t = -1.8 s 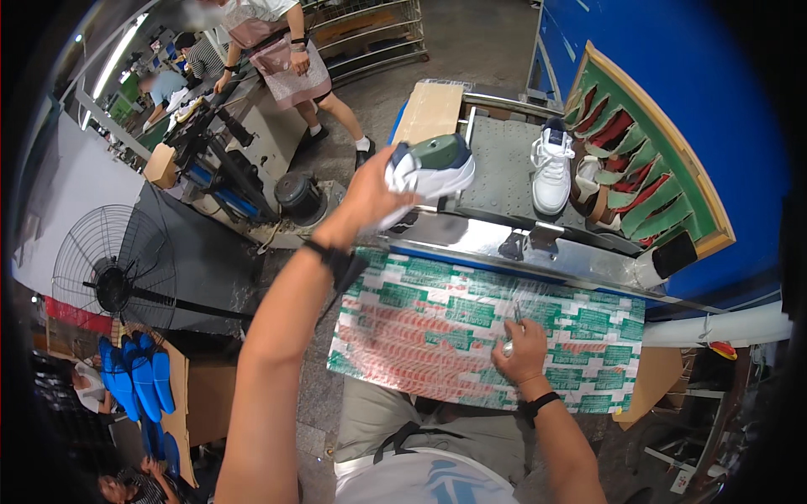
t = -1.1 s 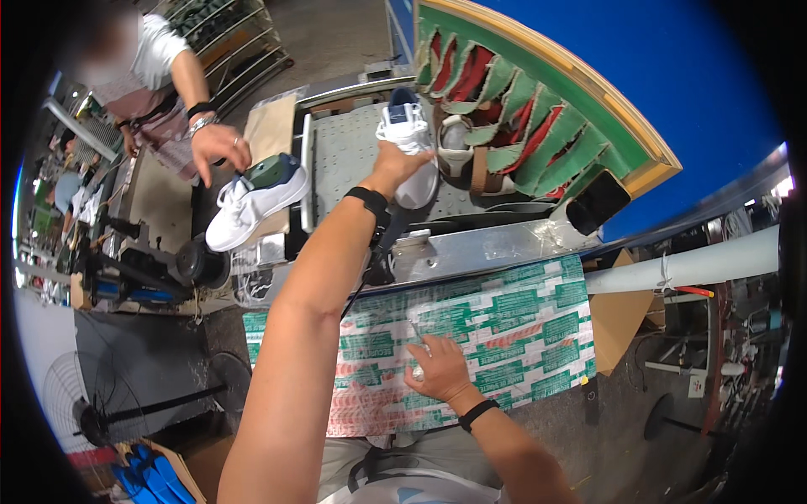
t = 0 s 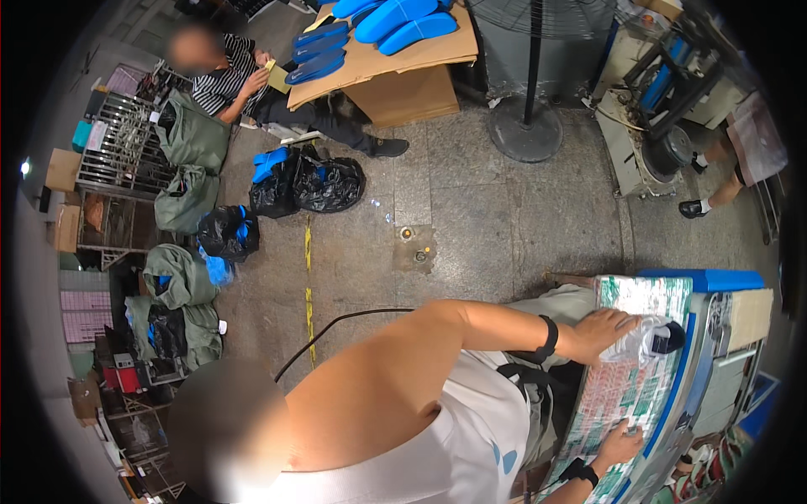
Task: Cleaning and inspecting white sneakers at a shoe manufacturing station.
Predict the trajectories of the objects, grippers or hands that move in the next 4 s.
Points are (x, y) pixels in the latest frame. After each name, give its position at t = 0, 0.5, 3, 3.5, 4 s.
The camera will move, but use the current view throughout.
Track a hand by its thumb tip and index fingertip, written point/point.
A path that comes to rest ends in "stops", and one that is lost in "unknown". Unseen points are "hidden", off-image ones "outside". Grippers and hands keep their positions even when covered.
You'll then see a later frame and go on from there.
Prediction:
white sneaker with navy collar: (641, 340) (643, 329) (747, 307) stops
left hand: (596, 367)/(637, 315) (624, 317)/(649, 299) (631, 320)/(638, 290) stops
right hand: (630, 423)/(643, 431) (644, 382)/(659, 373) (729, 354)/(749, 342) (647, 359)/(651, 346) (616, 413)/(626, 408)

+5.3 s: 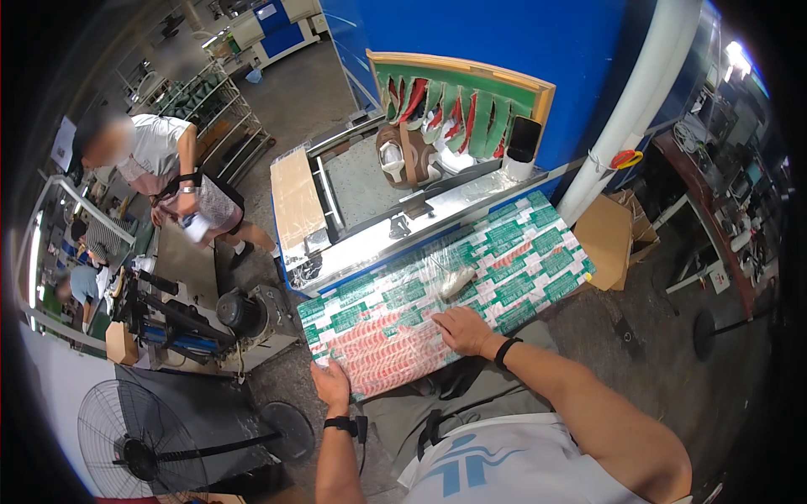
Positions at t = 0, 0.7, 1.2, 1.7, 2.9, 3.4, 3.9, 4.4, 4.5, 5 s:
metal hook tool with white handle: (455, 281) (455, 281) (455, 281) (455, 281) (455, 281) (455, 281) (455, 281) (446, 288) (449, 289) (401, 363)
pair of brown sneakers: (406, 156) (402, 154) (398, 148) (309, 163) (296, 182) stops
white sneaker with navy collar: hidden hidden (459, 155) (459, 155) (432, 152) (409, 134) (392, 313) (391, 336) (391, 337) (390, 343)
left hand: (331, 361)/(312, 360) (340, 339)/(313, 337) (340, 345)/(311, 340) (345, 346)/(316, 341) (335, 354)/(307, 345) (338, 353)/(309, 345) (337, 334)/(308, 330) (390, 348)/(382, 351) (378, 346)/(380, 347) (371, 314)/(358, 285)
right hand: (443, 332)/(434, 317) (423, 159)/(434, 139) (415, 174)/(403, 159) (334, 187)/(335, 173) (427, 157)/(447, 138) (409, 119)/(412, 125) (392, 318)/(397, 291) (453, 296)/(441, 279) (462, 294)/(452, 278) (409, 373)/(383, 330)

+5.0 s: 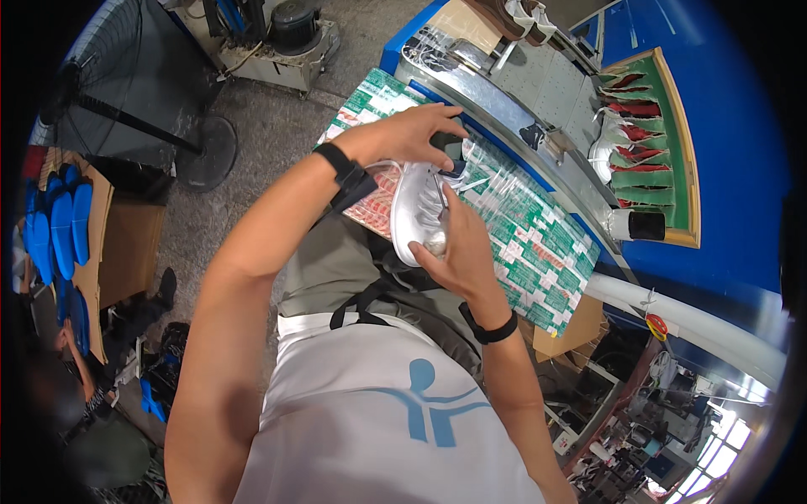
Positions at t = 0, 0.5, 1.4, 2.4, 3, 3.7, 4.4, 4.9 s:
metal hook tool with white handle: (438, 236) (446, 227) (421, 274) (467, 245) (483, 294) (446, 255) (417, 232) (445, 233)
white sneaker with navy collar: (425, 199) (424, 202) (426, 198) (423, 204) (423, 209) (419, 199) (426, 189) (411, 186)
left hand: (438, 158)/(461, 127) (442, 168)/(462, 138) (440, 164)/(460, 135) (455, 163)/(460, 139) (459, 165)/(463, 141) (455, 172)/(462, 139) (457, 174)/(465, 143) (420, 151)/(414, 92)
right hand: (414, 243)/(447, 188) (424, 229)/(445, 192) (401, 282)/(410, 240) (446, 245)/(468, 206) (469, 287)/(487, 249) (425, 255)/(456, 203) (391, 237)/(424, 192) (425, 229)/(459, 207)

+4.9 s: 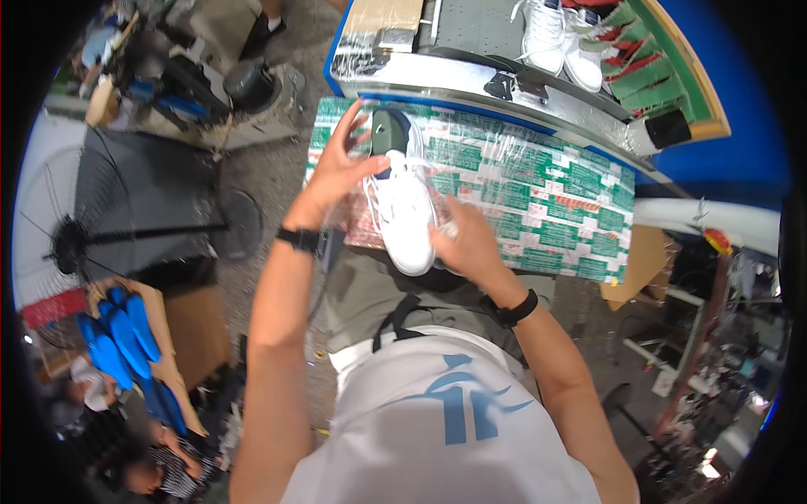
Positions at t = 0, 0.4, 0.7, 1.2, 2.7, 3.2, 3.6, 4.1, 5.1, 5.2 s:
metal hook tool with white handle: (448, 227) (436, 214) (517, 188) (507, 189) (427, 251) (437, 243) (435, 272) (485, 289) (442, 297) (455, 293)
white sneaker with navy collar: (401, 193) (350, 184) (374, 78) outside hidden hidden hidden hidden hidden hidden
white sneaker with navy collar: (543, 34) (543, 34) (543, 34) (543, 34) (420, 189) (420, 208) (427, 205) (427, 211) (419, 211) (419, 211)
left hand: (388, 158)/(361, 103) (350, 172)/(346, 164) (372, 89)/(351, 54) (508, 29)/outside (408, 172)/(407, 125) (416, 163)/(428, 130) (423, 167)/(429, 131) (437, 165)/(434, 133) (428, 173)/(429, 134) (423, 173)/(426, 131)
right hand: (433, 227)/(461, 190) (428, 225)/(441, 176) (506, 191)/(521, 170) (495, 193)/(510, 175) (421, 247)/(419, 192) (423, 249)/(430, 190) (414, 282)/(422, 230) (472, 300)/(477, 241) (426, 295)/(429, 237) (435, 295)/(436, 238)

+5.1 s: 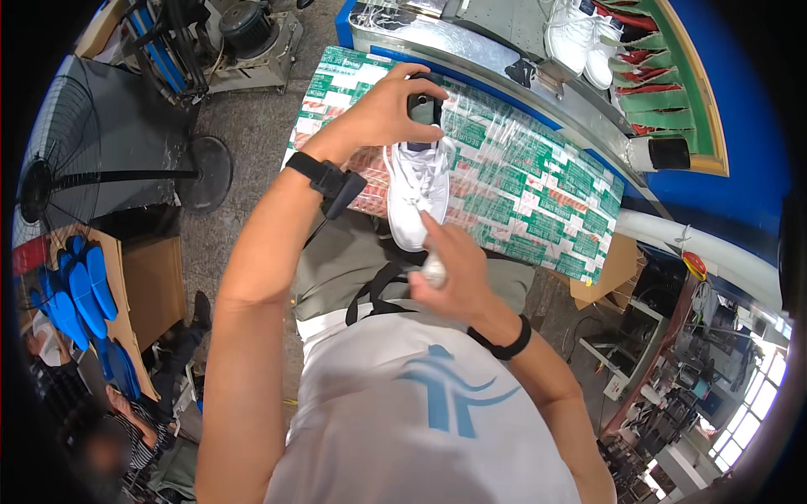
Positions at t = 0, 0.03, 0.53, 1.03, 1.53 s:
metal hook tool with white handle: (432, 266) (447, 263) (442, 187) (501, 175) (501, 178)
white sneaker with navy collar: (417, 173) (417, 173) (364, 150) outside outside
white sneaker with navy collar: (567, 34) (567, 34) (567, 34) (567, 34) (546, 25)
left hand: (434, 136)/(442, 97) (430, 135)/(440, 93) (361, 137)/(342, 121) outside (566, 30)/(540, 11)
right hand: (414, 262)/(428, 201) (424, 263)/(435, 203) (430, 188)/(452, 145) (491, 175)/(523, 145) (486, 175)/(518, 146)

